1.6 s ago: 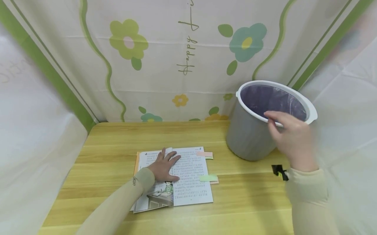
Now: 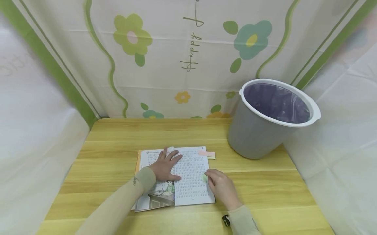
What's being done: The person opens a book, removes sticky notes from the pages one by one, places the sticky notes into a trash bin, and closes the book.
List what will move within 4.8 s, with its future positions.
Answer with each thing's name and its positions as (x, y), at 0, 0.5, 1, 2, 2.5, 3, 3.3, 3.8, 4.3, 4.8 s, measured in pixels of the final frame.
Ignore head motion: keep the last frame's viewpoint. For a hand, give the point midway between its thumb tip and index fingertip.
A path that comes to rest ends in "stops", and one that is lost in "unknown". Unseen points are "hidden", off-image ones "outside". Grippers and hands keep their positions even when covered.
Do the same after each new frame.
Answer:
right hand: (207, 177) (206, 167) (203, 158) stops

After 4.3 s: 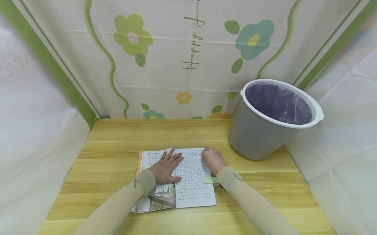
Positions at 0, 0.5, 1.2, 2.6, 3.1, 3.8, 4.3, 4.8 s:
pink sticky note strip: hidden hidden (208, 150) (256, 111) (277, 100) (279, 98) (277, 98) (276, 100)
right hand: (203, 156) (203, 156) (210, 152) (260, 112) (283, 101) (287, 100) (283, 100) (280, 103)

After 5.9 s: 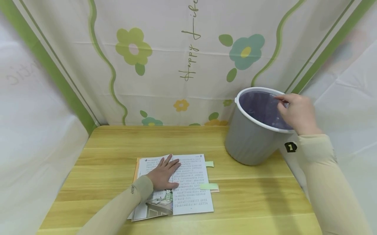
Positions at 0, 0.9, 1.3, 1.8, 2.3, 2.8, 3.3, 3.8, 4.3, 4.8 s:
left hand: (179, 175) (179, 175) (179, 174) (179, 175) (177, 191) (177, 192) (178, 195) stops
right hand: (280, 100) (243, 140) (223, 163) (210, 181) (207, 186) (203, 189) stops

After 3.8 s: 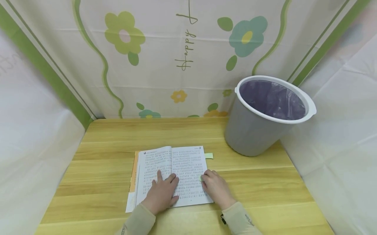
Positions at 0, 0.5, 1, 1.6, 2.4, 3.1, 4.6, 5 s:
green sticky note strip: (201, 179) (201, 178) (201, 178) (202, 178) (202, 176) (206, 172) (229, 149) (240, 137)
right hand: (202, 183) (202, 182) (203, 181) (204, 181) (205, 180) (207, 175) (232, 152) (244, 141)

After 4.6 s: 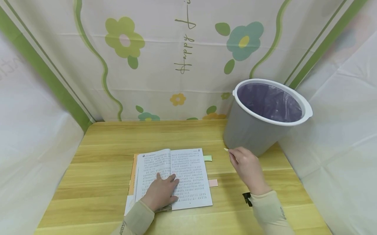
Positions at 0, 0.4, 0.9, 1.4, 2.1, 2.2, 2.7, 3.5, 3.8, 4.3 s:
green sticky note strip: (227, 150) (237, 139) (255, 119) (270, 99) (271, 93) (271, 92) (267, 97) hidden hidden hidden
right hand: (231, 154) (242, 143) (262, 121) (277, 101) (278, 94) (278, 94) (275, 99) (268, 104) (272, 100) (267, 99)

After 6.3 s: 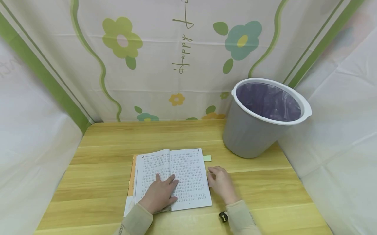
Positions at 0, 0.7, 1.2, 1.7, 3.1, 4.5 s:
left hand: (177, 191) (171, 186) (171, 185) (171, 185) (155, 180) (129, 160)
right hand: (208, 172) (205, 174) (205, 173) (203, 169) (174, 184) unknown

